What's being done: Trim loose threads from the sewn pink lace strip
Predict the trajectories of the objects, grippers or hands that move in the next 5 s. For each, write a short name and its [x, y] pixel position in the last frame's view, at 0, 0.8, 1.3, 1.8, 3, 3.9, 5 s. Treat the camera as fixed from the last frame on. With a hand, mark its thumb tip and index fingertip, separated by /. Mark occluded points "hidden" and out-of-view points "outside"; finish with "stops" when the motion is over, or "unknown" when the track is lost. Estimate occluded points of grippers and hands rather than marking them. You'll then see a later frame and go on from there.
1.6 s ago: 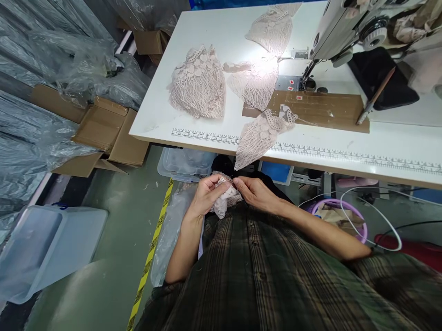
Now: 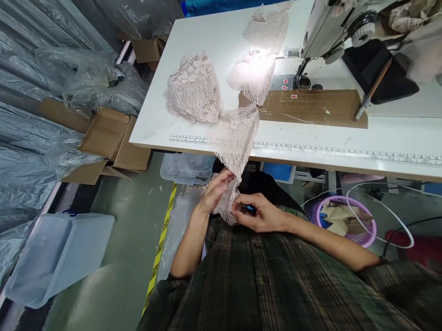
blue-handled thread snips: [247, 209] [240, 181] [238, 185] [241, 196] [246, 206] [242, 174] [267, 170]
strip of linked pink lace pieces: [252, 92] [251, 91] [251, 86] [251, 86] [253, 88] [254, 85] [253, 82]
left hand: [225, 186]/[238, 177] [237, 187]/[237, 188] [234, 188]/[232, 192] [221, 182]/[222, 181] [237, 186]/[236, 175] [239, 176]/[237, 179] [219, 187]/[216, 177]
right hand: [235, 215]/[235, 217] [238, 179]/[245, 193] [234, 183]/[240, 195] [229, 204]/[240, 202] [239, 217]/[232, 214] [240, 172]/[241, 184] [249, 171]/[248, 173]

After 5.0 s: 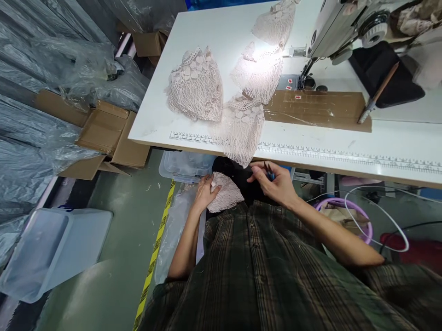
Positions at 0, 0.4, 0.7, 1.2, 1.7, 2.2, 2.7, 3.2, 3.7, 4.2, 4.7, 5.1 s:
blue-handled thread snips: [269, 171] [249, 193] [236, 235] [241, 177] [238, 173] [237, 172] [249, 178] [240, 205] [247, 185] [233, 173] [238, 187] [247, 185]
strip of linked pink lace pieces: [258, 81] [246, 102] [247, 91] [251, 86] [252, 83] [252, 77] [252, 77] [239, 107] [240, 85] [241, 82] [241, 78] [241, 78]
small bundle of pink lace pieces: [225, 193] [216, 203] [209, 203] [223, 198] [226, 194] [228, 193] [224, 193] [211, 203] [222, 196] stops
left hand: [219, 187]/[215, 176] [207, 177]/[225, 172] [224, 179]/[235, 170] [235, 178]/[235, 178] [234, 176]/[234, 176] [234, 176]/[234, 177] [224, 187]/[220, 176] [187, 171]/[227, 169] [233, 181]/[230, 179] [229, 177]/[229, 181] [225, 179]/[225, 182] [226, 172]/[225, 168]
right hand: [251, 172]/[249, 174] [231, 198]/[234, 204] [235, 244]/[229, 247] [240, 175]/[246, 190] [236, 171]/[244, 185] [236, 170]/[242, 184] [236, 181]/[239, 179] [227, 212]/[232, 218] [236, 190]/[235, 195] [232, 170]/[236, 184] [225, 197]/[233, 195] [237, 186]/[242, 187]

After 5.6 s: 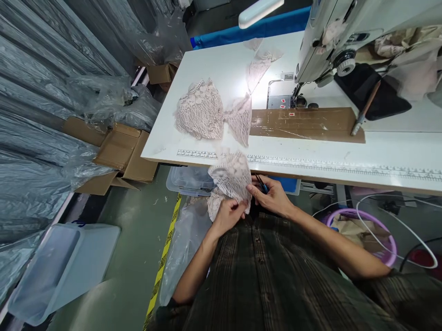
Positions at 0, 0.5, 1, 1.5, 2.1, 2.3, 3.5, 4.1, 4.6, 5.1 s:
blue-handled thread snips: [262, 185] [245, 225] [243, 196] [239, 198] [244, 206] [253, 197] [250, 198] [240, 192] [244, 202] [246, 202]
strip of linked pink lace pieces: [240, 121] [249, 115] [250, 115] [250, 110] [250, 110] [250, 110] [255, 103] stops
small bundle of pink lace pieces: [218, 205] [225, 216] [230, 211] [228, 211] [225, 207] [228, 208] [235, 211] [232, 209] [226, 210] [227, 204]
left hand: [248, 201]/[243, 218] [230, 201]/[239, 199] [237, 204]/[237, 203] [237, 202]/[235, 204] [224, 196]/[222, 188] [230, 194]/[226, 185] [237, 199]/[237, 198] [234, 194]/[237, 197] [230, 195]/[232, 197] [226, 197]/[223, 196]
right hand: [247, 188]/[244, 186] [236, 231]/[238, 234] [242, 193]/[244, 206] [238, 196]/[243, 208] [237, 212]/[242, 211] [244, 200]/[249, 202] [251, 196]/[247, 207] [237, 189]/[243, 201] [232, 208]/[239, 208] [241, 208]/[244, 208]

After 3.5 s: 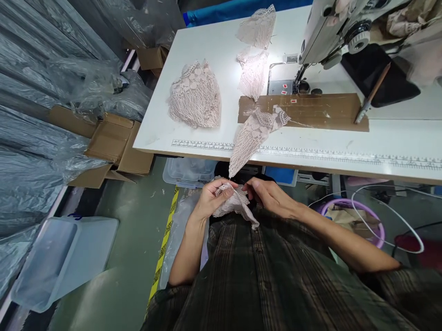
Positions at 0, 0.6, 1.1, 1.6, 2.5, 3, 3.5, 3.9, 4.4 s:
blue-handled thread snips: [248, 189] [238, 183] [242, 193] [243, 194] [279, 178] [314, 162] [312, 161] [319, 153] [313, 165]
small bundle of pink lace pieces: [232, 202] [229, 201] [223, 202] [224, 195] [187, 109] [207, 93] [188, 86] [195, 82] [181, 78]
large pile of pink lace pieces: [196, 97] [196, 97] [196, 97] [196, 97] [196, 97] [205, 113] [188, 99] [195, 89] [183, 82]
left hand: [234, 191]/[235, 189] [232, 185]/[234, 189] [227, 186]/[230, 189] [223, 189]/[220, 188] [185, 96]/[174, 87] [216, 89]/[200, 57] [201, 90]/[195, 67] [209, 82]/[199, 57] [237, 163]/[229, 174]
right hand: [249, 188]/[245, 199] [235, 180]/[241, 193] [229, 199]/[236, 200] [238, 199]/[241, 199] unknown

